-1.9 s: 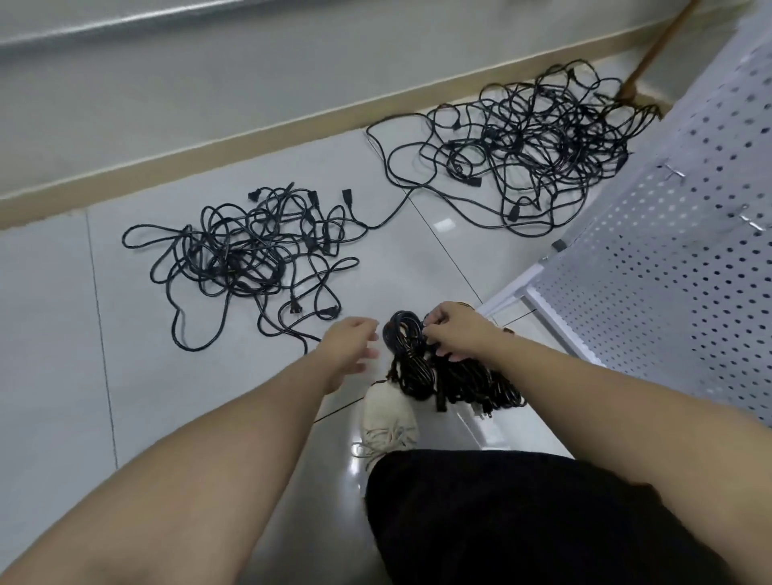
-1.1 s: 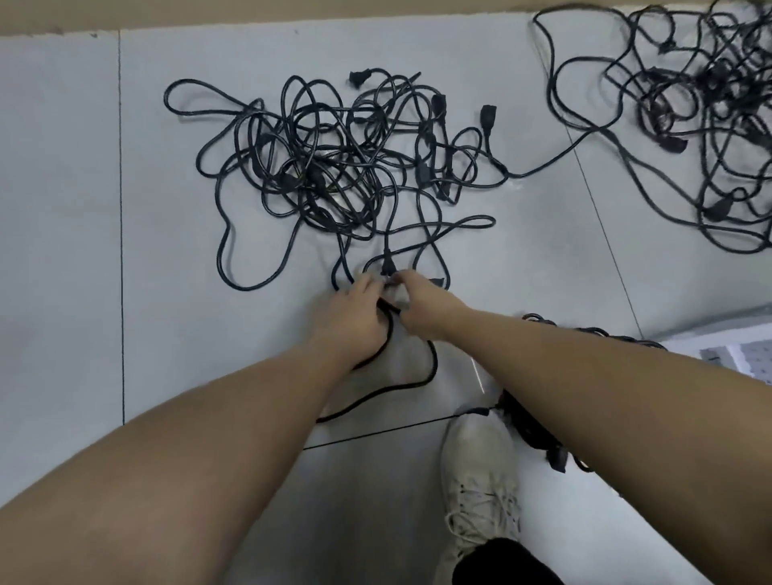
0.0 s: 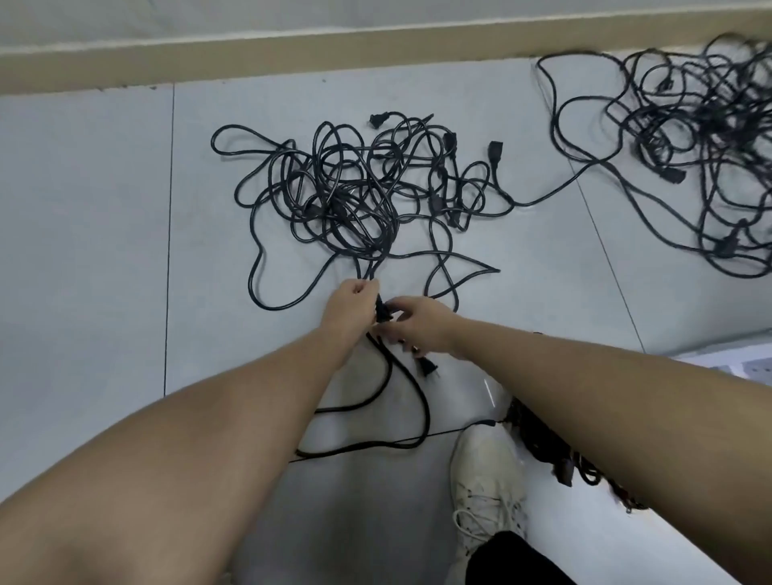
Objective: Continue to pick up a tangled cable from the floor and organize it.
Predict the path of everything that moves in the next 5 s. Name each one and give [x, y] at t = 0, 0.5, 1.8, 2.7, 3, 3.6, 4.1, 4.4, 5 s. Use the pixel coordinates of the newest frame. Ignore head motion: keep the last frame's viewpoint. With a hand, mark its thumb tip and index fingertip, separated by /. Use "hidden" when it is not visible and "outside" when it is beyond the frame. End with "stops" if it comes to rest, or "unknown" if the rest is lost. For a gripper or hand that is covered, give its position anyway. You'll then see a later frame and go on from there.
black power cable: [380, 311] [343, 321] hidden hidden hidden hidden hidden hidden hidden
left hand: [372, 283]/[378, 294] [335, 156]/[368, 246] unknown
right hand: [374, 327]/[374, 316] [355, 377]/[416, 341] unknown

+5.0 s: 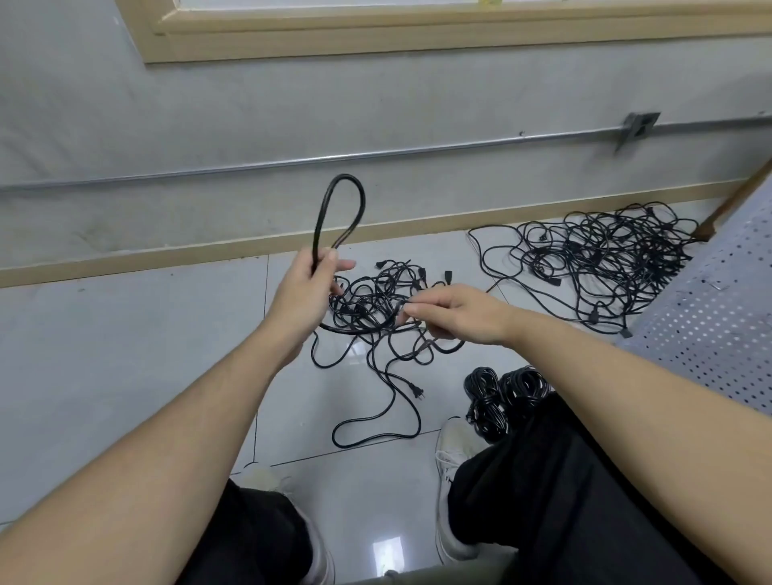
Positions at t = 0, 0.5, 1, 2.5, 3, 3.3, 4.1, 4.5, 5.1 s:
black power cable: [326, 271] [417, 286] [436, 299] [445, 291] [451, 276] [418, 260] [324, 256] [380, 263] [409, 271]
left hand: [330, 249]/[338, 260] [419, 286]/[425, 299] [439, 293]/[443, 298] [463, 327]/[454, 306] [465, 298]/[488, 276] [439, 264]/[450, 239] [322, 228]/[339, 256] [386, 241]/[383, 275] [413, 277]/[404, 297]
right hand: [407, 307]/[401, 324] [421, 305]/[421, 329] [459, 259]/[483, 282] [456, 236]/[476, 245] [482, 228]/[457, 240] [417, 337]/[427, 334] [428, 273]/[430, 286] [436, 225]/[429, 246] [424, 224]/[441, 223]

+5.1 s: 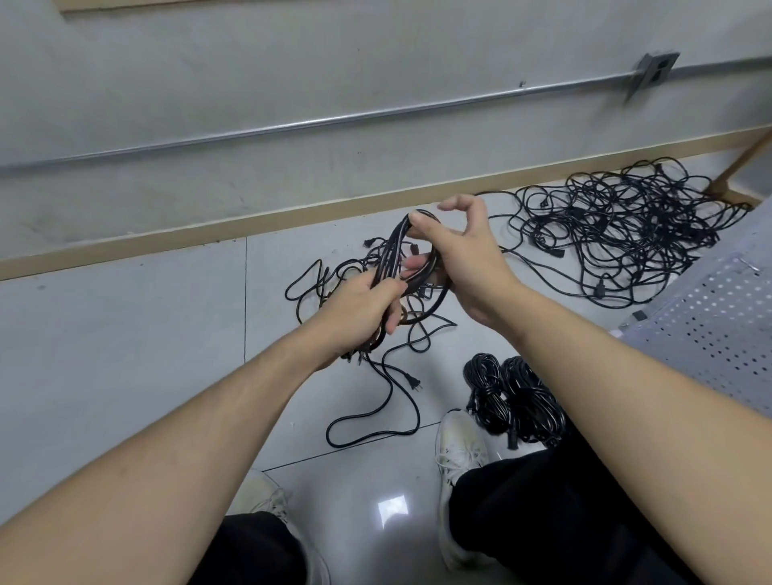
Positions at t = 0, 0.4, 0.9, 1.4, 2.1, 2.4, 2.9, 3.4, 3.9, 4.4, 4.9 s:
black power cable: [396, 275] [404, 281] [403, 285] [329, 246] [297, 236] [382, 265] [381, 272] [405, 277] [408, 282] [410, 282] [340, 232]
left hand: [401, 281]/[391, 310] [420, 328]/[403, 309] [434, 315]/[441, 301] [356, 244]/[351, 220] [317, 232]/[327, 233] [419, 284]/[401, 292] [385, 280]/[384, 309] [416, 298]/[404, 333] [426, 329]/[410, 317] [430, 328]/[425, 322] [372, 250]/[371, 249]
right hand: [412, 214]/[433, 211] [422, 214]/[442, 230] [425, 204]/[409, 231] [373, 351]/[381, 358] [383, 266]/[387, 286] [388, 249]/[404, 267] [418, 236]/[420, 250] [433, 188]/[426, 205] [417, 198]/[437, 218] [431, 193]/[432, 215] [387, 349]/[392, 346]

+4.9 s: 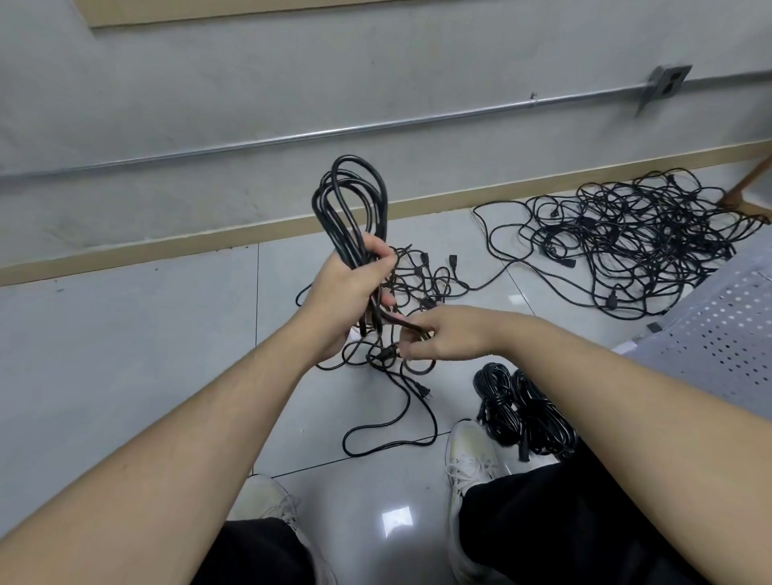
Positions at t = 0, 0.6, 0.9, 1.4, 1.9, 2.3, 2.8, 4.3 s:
black power cable: [358, 241] [320, 243] [310, 229] [352, 275] [391, 283] [375, 273] [401, 297] [322, 236]
left hand: [390, 260]/[389, 259] [349, 240]/[349, 230] [340, 240]/[350, 222] [370, 271]/[370, 288] [416, 298]/[406, 323] [386, 285]/[389, 319] [420, 312]/[419, 336] [349, 257]/[359, 225]
right hand: [402, 357]/[406, 354] [377, 360]/[389, 358] [391, 367]/[401, 338] [399, 299]/[415, 321] [418, 242]/[438, 274] [429, 238]/[423, 248] [428, 220]/[436, 224] [402, 350]/[422, 355]

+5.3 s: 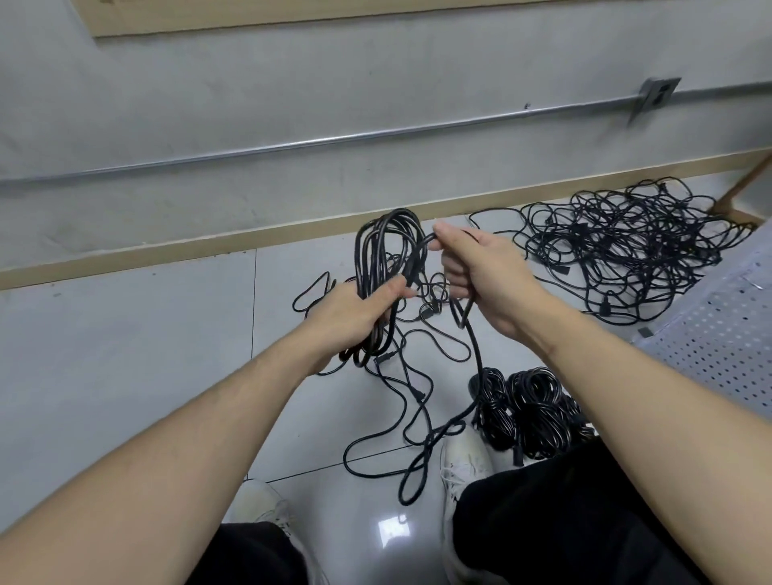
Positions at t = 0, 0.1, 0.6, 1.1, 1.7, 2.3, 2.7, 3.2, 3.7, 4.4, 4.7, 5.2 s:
black power cable: [384, 280] [393, 286] [398, 297] [408, 297] [376, 275] [347, 262] [316, 251] [302, 255] [359, 283] [379, 294] [396, 303] [400, 307]
left hand: [408, 266]/[418, 291] [430, 305]/[424, 310] [420, 317]/[414, 337] [434, 324]/[431, 339] [397, 272]/[405, 295] [366, 253]/[374, 273] [338, 234]/[344, 231] [324, 276]/[345, 250] [415, 306]/[402, 308] [389, 324]/[400, 328] [408, 342]/[423, 342] [408, 350]/[415, 344]
right hand: [432, 226]/[431, 249] [432, 228]/[423, 248] [413, 229]/[423, 230] [421, 217]/[446, 233] [403, 243]/[384, 275] [423, 283]/[402, 286] [359, 355]/[389, 349] [363, 305]/[387, 316] [370, 296]/[410, 300] [415, 248]/[431, 256] [408, 251]/[439, 234] [410, 235]/[429, 238]

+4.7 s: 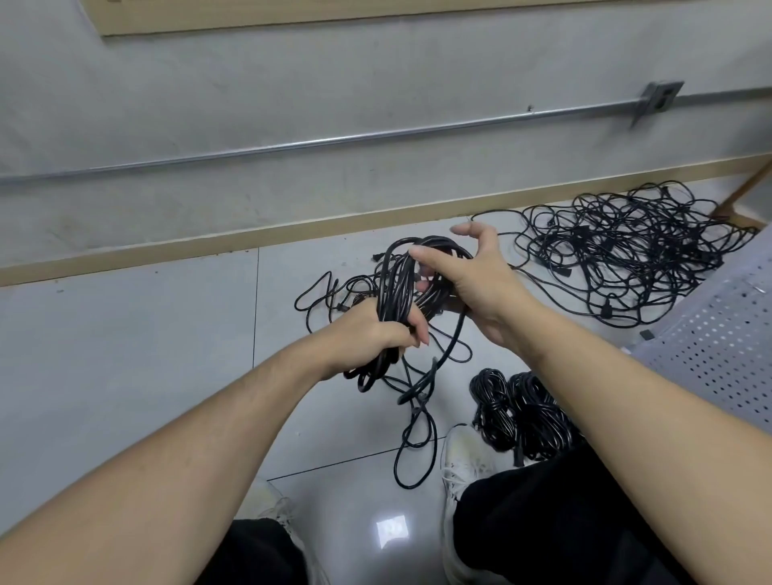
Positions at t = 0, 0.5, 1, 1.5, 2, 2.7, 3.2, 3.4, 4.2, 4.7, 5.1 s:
black power cable: [401, 302] [405, 305] [370, 267] [329, 246] [272, 241] [355, 273] [374, 282] [375, 285] [401, 298] [416, 300] [424, 304]
left hand: [413, 341]/[427, 341] [413, 348]/[420, 342] [397, 299]/[389, 287] [365, 270]/[360, 259] [308, 252]/[292, 235] [372, 291]/[390, 292] [386, 299]/[372, 310] [381, 314]/[375, 322] [437, 330]/[409, 326] [411, 341]/[406, 319] [426, 355]/[419, 338]
right hand: [413, 251]/[444, 234] [415, 235]/[434, 238] [430, 240]/[421, 281] [374, 285]/[392, 309] [368, 283]/[357, 296] [403, 306]/[408, 316] [407, 298]/[449, 305] [426, 246]/[450, 256] [405, 228]/[432, 227] [441, 214]/[462, 224] [451, 210]/[462, 232]

